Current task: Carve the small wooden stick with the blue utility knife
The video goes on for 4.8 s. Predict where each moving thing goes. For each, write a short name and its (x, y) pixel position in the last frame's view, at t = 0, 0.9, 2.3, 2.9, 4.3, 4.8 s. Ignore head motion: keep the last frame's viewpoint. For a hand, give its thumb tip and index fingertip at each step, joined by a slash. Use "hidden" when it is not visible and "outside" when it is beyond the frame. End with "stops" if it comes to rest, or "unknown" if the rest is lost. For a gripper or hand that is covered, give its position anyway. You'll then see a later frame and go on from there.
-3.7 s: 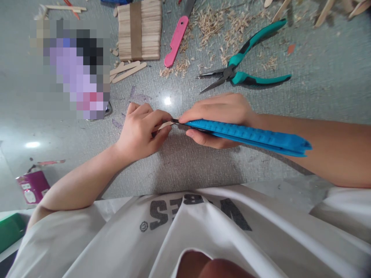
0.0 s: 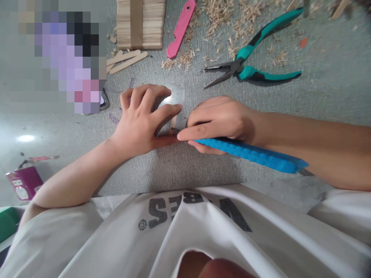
blue utility knife: (246, 153) (251, 145) (262, 115) (244, 141) (248, 134) (262, 92)
small wooden stick: (173, 124) (174, 124) (173, 124) (172, 129) (177, 103) (179, 102)
left hand: (179, 133)/(179, 109) (179, 136)/(178, 109) (181, 139)/(177, 109) (179, 156)/(177, 106) (170, 114)/(168, 122) (168, 115)/(167, 121)
right hand: (188, 139)/(178, 137) (192, 138)/(181, 136) (186, 124)/(179, 127) (184, 137)/(177, 137) (196, 127)/(188, 114) (201, 99)/(190, 93)

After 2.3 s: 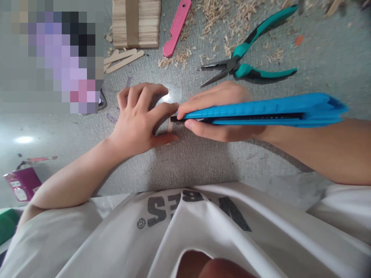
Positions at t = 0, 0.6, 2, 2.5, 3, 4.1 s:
blue utility knife: (258, 113) (241, 139) (243, 132) (257, 90) (257, 96) (224, 146)
small wooden stick: (171, 124) (170, 128) (174, 102) (176, 101) (176, 102) (165, 117)
left hand: (179, 138)/(174, 108) (177, 155)/(175, 106) (167, 113)/(165, 121) (165, 114)/(165, 120) (164, 113)/(162, 120) (159, 105)/(161, 114)
right hand: (183, 123)/(177, 126) (182, 136)/(174, 136) (193, 126)/(185, 113) (197, 97)/(187, 92) (197, 104)/(185, 90) (181, 140)/(174, 130)

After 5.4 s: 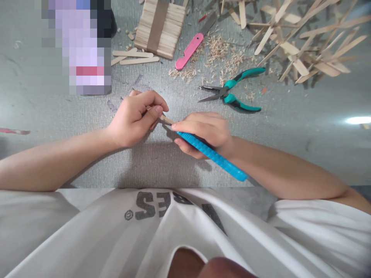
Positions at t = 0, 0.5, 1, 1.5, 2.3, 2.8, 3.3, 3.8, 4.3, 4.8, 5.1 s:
blue utility knife: (206, 151) (206, 151) (207, 151) (204, 153) (202, 154) (198, 156) stops
left hand: (166, 105)/(166, 115) (163, 107)/(166, 114) (165, 112)/(166, 117) (162, 112)/(168, 117) (164, 114)/(169, 117) stops

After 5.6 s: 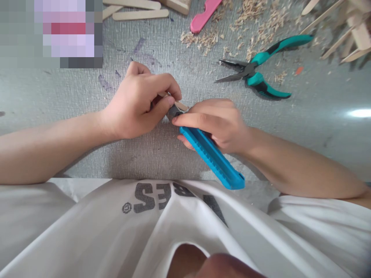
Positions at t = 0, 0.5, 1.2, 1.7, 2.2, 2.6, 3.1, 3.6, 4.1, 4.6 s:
blue utility knife: (205, 151) (205, 151) (205, 150) (205, 150) (205, 150) (204, 150) (201, 150) (198, 149) (195, 148) (193, 147)
right hand: (176, 138)/(172, 124) (176, 139)/(172, 123) (176, 139)/(172, 123) (176, 138)/(173, 124) (176, 140)/(171, 123) (176, 139)/(170, 122) (177, 137)/(169, 123) (178, 137)/(169, 123) (178, 133)/(168, 123) (179, 131)/(166, 123)

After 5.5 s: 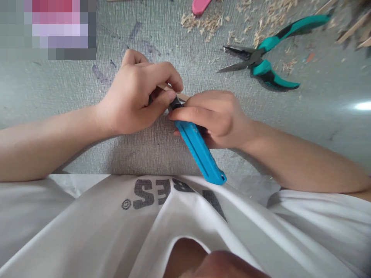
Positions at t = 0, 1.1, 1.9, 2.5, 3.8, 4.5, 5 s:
blue utility knife: (195, 144) (200, 143) (196, 142) (198, 142) (207, 140) (210, 139) (211, 138)
small wooden stick: (176, 93) (175, 93) (175, 94) (173, 94) (165, 90) stops
left hand: (167, 93)/(176, 92) (177, 91)/(177, 93) (174, 89)/(176, 91) (173, 91)/(176, 93) (169, 90)/(174, 86) (172, 92)/(163, 91) (170, 98)/(162, 93)
right hand: (177, 130)/(169, 116) (174, 138)/(168, 117) (177, 129)/(166, 115) (176, 131)/(167, 115) (176, 132)/(171, 110) stops

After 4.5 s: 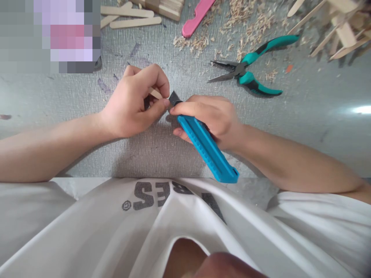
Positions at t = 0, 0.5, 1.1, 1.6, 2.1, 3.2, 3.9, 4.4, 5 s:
blue utility knife: (203, 141) (204, 140) (203, 140) (199, 140) (199, 141) (197, 142) (196, 142) stops

